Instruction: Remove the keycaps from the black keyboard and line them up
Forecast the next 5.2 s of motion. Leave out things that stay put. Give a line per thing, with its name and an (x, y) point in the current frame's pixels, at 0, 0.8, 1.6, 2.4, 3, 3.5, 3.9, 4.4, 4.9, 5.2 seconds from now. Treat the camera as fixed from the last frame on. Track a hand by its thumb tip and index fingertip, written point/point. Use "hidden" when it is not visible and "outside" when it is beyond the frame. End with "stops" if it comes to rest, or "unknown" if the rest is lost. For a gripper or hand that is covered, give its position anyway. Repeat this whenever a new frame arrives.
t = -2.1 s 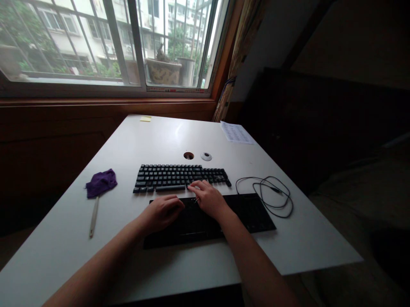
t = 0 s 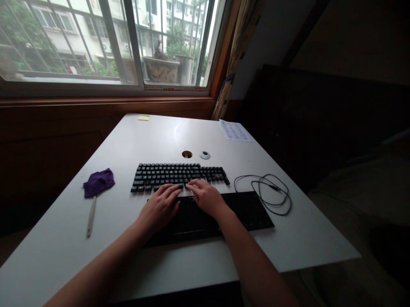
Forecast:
wire keycap puller: (195, 198) (194, 198) (197, 195) (244, 231) (230, 227) (233, 220) (235, 218) (233, 219) (212, 215) (209, 213)
black keycap: hidden hidden hidden (220, 229) (220, 229) (220, 229) (220, 229) (216, 225) (192, 217) (189, 215)
left hand: (179, 202)/(183, 191) (179, 202)/(184, 192) (178, 201)/(184, 192) (177, 203)/(183, 199) (177, 203)/(182, 200) (178, 203)/(183, 200) (178, 203)/(183, 200) (179, 205)/(185, 201) (188, 223)/(193, 211) (187, 222)/(190, 213)
right hand: (195, 193)/(185, 186) (195, 193)/(185, 186) (196, 189)/(186, 182) (240, 217)/(236, 229) (218, 220)/(222, 232) (222, 214)/(224, 226) (226, 210)/(234, 232) (228, 211)/(236, 232) (210, 206)/(209, 227) (207, 204)/(204, 225)

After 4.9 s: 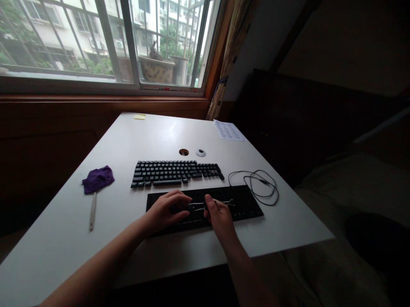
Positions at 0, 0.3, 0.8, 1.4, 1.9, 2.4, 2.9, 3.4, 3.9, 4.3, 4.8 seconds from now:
wire keycap puller: (209, 205) (207, 203) (202, 206) (209, 206) (223, 202) (206, 206) (204, 206) (203, 185) (201, 186) (200, 191) (198, 191)
black keycap: (192, 207) (188, 205) (186, 205) (172, 190) (181, 194) (184, 200) (186, 201) (194, 183) (192, 182) stops
left hand: (188, 213)/(192, 202) (187, 212)/(189, 204) (185, 209)/(187, 205) (173, 195)/(174, 190) (179, 201)/(178, 193) (182, 207)/(180, 199) (184, 208)/(182, 201) (185, 202)/(181, 204) stops
right hand: (208, 197)/(207, 216) (204, 195)/(202, 214) (203, 198)/(198, 218) (209, 197)/(206, 215) (216, 194)/(209, 199) (192, 204)/(190, 198) (190, 205)/(188, 201) (198, 185)/(197, 183) (197, 184)/(194, 181) (201, 188)/(191, 183) (201, 188)/(189, 181)

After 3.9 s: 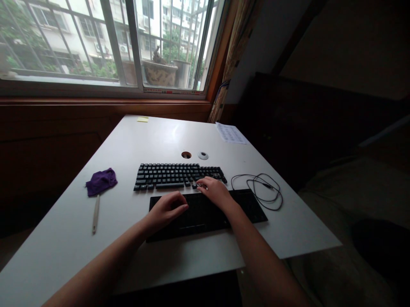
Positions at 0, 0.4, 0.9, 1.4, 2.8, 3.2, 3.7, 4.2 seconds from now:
wire keycap puller: (204, 189) (203, 195) (201, 195) (199, 193) (200, 193) (200, 193) (193, 200) (191, 200)
left hand: (188, 206)/(185, 207) (188, 206)/(185, 208) (188, 208)/(185, 210) (188, 208)/(185, 210) (188, 208)/(185, 210) (184, 202)/(183, 205) (166, 193)/(169, 191) (166, 194)/(168, 192)
right hand: (200, 188)/(197, 185) (204, 192)/(193, 187) (204, 191)/(192, 184) (202, 190)/(190, 183) (201, 191)/(192, 184) (201, 190)/(192, 183) (192, 193)/(181, 186) (190, 195)/(179, 187)

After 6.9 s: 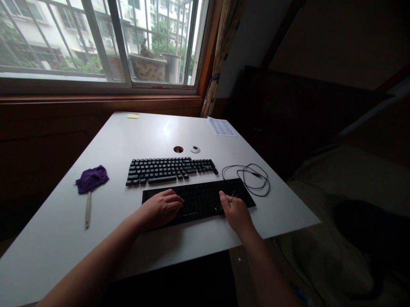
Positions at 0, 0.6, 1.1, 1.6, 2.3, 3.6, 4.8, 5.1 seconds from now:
wire keycap puller: (227, 200) (229, 197) (220, 200) (197, 198) (196, 206) (223, 197) (205, 187) (203, 178)
black keycap: (217, 209) (215, 208) (205, 205) (180, 198) (180, 204) (176, 192) (192, 183) (194, 178)
left hand: (178, 208)/(184, 210) (178, 208)/(184, 211) (180, 209)/(187, 206) (180, 204)/(183, 197) (183, 213)/(184, 207) (177, 197)/(176, 190) (179, 196)/(183, 190) (179, 198)/(184, 197)
right hand: (220, 194)/(221, 209) (223, 189)/(228, 206) (217, 191)/(223, 208) (199, 188)/(195, 204) (198, 193)/(195, 212) (229, 189)/(220, 196) (196, 187)/(194, 183) (197, 179)/(195, 177)

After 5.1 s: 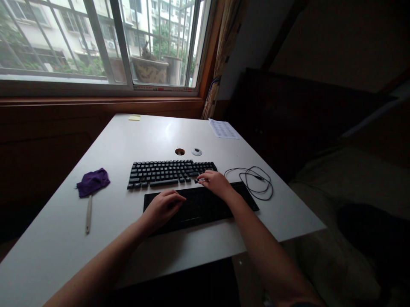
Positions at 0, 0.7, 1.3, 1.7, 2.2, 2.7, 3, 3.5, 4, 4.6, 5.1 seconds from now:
wire keycap puller: (205, 182) (204, 180) (203, 187) (202, 188) (202, 188) (198, 190) (197, 190) (197, 190) (229, 186) (243, 209) (237, 211)
right hand: (200, 182)/(198, 180) (199, 179)/(197, 177) (200, 183)/(192, 180) (197, 183)/(191, 180) (198, 183)/(191, 180) (195, 185)/(186, 180) (195, 186)/(185, 181) (195, 186)/(185, 180) (223, 177)/(216, 182) (233, 204)/(237, 214) (226, 205)/(231, 214)

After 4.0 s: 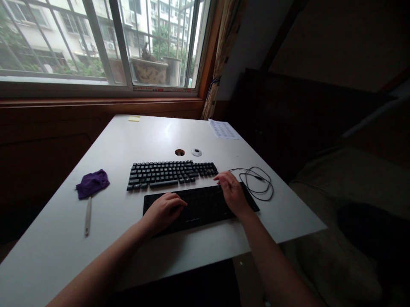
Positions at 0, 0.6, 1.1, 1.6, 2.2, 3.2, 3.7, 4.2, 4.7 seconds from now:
wire keycap puller: (229, 187) (243, 210) (237, 212) (239, 207) (238, 204) (202, 206) (202, 211) stops
black keycap: hidden (223, 215) (223, 215) (223, 215) (224, 214) (183, 205) stops
left hand: (181, 207)/(187, 207) (181, 208)/(187, 208) (181, 208)/(187, 208) (181, 208)/(186, 208) (181, 208)/(187, 208) (185, 211)/(185, 207) (186, 217)/(185, 210) (186, 213)/(185, 209) (183, 212)/(185, 209)
right hand: (222, 178)/(216, 183) (233, 204)/(237, 215) (226, 206)/(230, 215) (227, 202)/(229, 215) (230, 199)/(232, 211) (197, 199)/(196, 214) (199, 203)/(197, 220) (195, 206)/(192, 204) (195, 206)/(190, 209)

